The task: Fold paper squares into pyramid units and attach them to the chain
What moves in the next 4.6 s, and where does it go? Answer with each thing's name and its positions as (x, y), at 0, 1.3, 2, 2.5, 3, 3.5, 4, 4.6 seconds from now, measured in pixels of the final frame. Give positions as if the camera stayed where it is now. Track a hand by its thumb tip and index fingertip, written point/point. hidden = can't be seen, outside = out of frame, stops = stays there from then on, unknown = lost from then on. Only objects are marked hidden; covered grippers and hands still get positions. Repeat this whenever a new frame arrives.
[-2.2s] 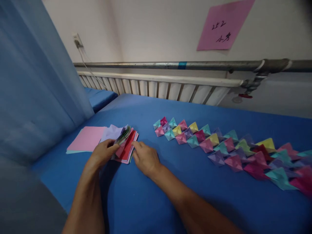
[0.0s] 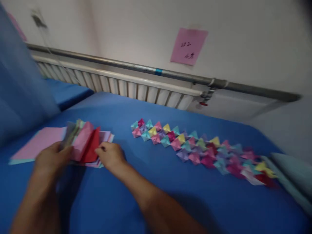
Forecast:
red paper square: (92, 147) (120, 140) (113, 154) outside outside outside outside outside
bunch of pastel paper sheets: (78, 139) (61, 134) (63, 131) (65, 128) (12, 124) (87, 137) (90, 144) (84, 145)
left hand: (69, 149)/(69, 151) (48, 147)/(52, 147) unknown
right hand: (96, 150)/(96, 153) (130, 137)/(134, 140) (127, 149)/(127, 147) (135, 226)/(135, 217) (135, 223)/(136, 217) (134, 223)/(135, 217) (134, 221)/(134, 216) (134, 220)/(133, 214)

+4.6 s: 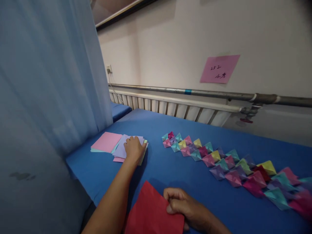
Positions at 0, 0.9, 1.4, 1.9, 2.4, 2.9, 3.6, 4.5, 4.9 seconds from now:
red paper square: (153, 215) (161, 206) outside outside outside outside outside outside outside
left hand: (142, 141)/(136, 139) (147, 154)/(147, 150) (185, 214)/(179, 191) outside/(202, 211) outside/(217, 217) outside outside outside outside
right hand: (169, 209)/(167, 205) (176, 193)/(175, 191) (214, 224)/(213, 221) outside outside outside outside outside outside

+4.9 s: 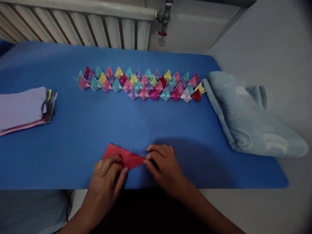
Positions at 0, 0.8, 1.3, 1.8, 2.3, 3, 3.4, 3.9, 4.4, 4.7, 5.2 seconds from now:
red paper square: (124, 157) (123, 158) (123, 159) (129, 183) (133, 169) (131, 167) (133, 165) (132, 161) (131, 156) stops
left hand: (125, 168)/(124, 170) (120, 170)/(125, 165) (125, 175)/(127, 168) (116, 174)/(121, 169) (123, 169)/(131, 167) (117, 179)/(129, 169) (123, 176)/(129, 172) (124, 174)/(129, 170) (126, 167)/(126, 166) (126, 166)/(126, 165) (127, 164)/(125, 165)
right hand: (146, 158)/(147, 162) (147, 160)/(143, 158) (140, 170)/(139, 165) (131, 159)/(124, 143) (131, 145)/(122, 135) (143, 172)/(132, 159) (147, 164)/(145, 164) (151, 171)/(145, 170) (150, 165)/(148, 167) stops

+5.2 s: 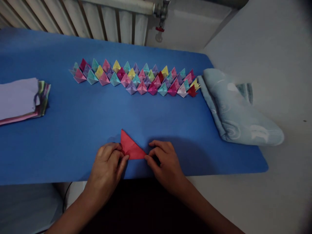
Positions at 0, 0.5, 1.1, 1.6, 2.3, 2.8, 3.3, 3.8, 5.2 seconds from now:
red paper square: (131, 148) (131, 148) (130, 150) (126, 153) (112, 175) (112, 175) (118, 172) (127, 161) (113, 148)
left hand: (127, 155)/(125, 157) (121, 156)/(124, 151) (119, 157)/(120, 142) (118, 163)/(118, 156) (104, 173)/(106, 163) (103, 172)/(105, 164) (104, 172)/(108, 166) (114, 159)/(118, 147) (93, 147)/(101, 127)
right hand: (148, 154)/(149, 158) (152, 155)/(149, 154) (140, 158)/(132, 144) (135, 165)/(129, 150) (118, 171)/(102, 171) (118, 167)/(106, 171) (125, 167)/(117, 149) (121, 156)/(125, 156) (123, 141)/(111, 139)

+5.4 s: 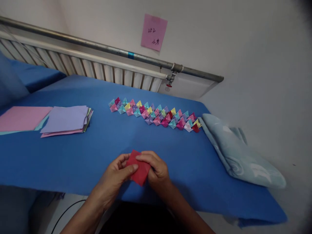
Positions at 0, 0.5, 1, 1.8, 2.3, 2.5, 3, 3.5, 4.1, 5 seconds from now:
red paper square: (139, 168) (139, 169) (140, 171) (141, 181) stops
left hand: (138, 161)/(136, 155) (140, 165)/(138, 165) (139, 165)/(132, 172) (134, 181)/(140, 181) (133, 191)/(138, 179) (132, 188)/(138, 179) (131, 180)/(133, 179) (130, 178)/(130, 179) (131, 176)/(129, 180) (127, 182)/(140, 179)
right hand: (145, 164)/(136, 158) (143, 164)/(141, 166) (146, 164)/(144, 163) (151, 176)/(147, 177) (151, 188)/(145, 182) (149, 189)/(145, 181) (149, 180)/(146, 179) (149, 175)/(149, 178) (149, 174)/(150, 177) (145, 175)/(146, 169)

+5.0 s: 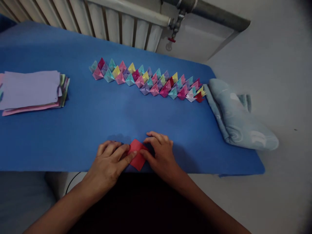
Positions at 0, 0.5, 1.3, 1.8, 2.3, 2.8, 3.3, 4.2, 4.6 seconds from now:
red paper square: (137, 155) (137, 154) (134, 154) (134, 154) (134, 154) (133, 154) (134, 155) (138, 134) (138, 137)
left hand: (122, 157)/(137, 153) (117, 163)/(131, 157) (126, 159)/(129, 154) (126, 155)/(127, 153) (128, 151)/(125, 153) (127, 151)/(124, 152) (124, 150)/(125, 147) (134, 143)/(132, 140) (138, 148)/(138, 142)
right hand: (142, 149)/(143, 143) (148, 151)/(140, 150) (138, 157)/(135, 157) (137, 152)/(135, 153) (138, 151)/(138, 152) (136, 150)/(138, 151) (141, 150)/(139, 149) (153, 147)/(153, 139) (142, 147)/(141, 141)

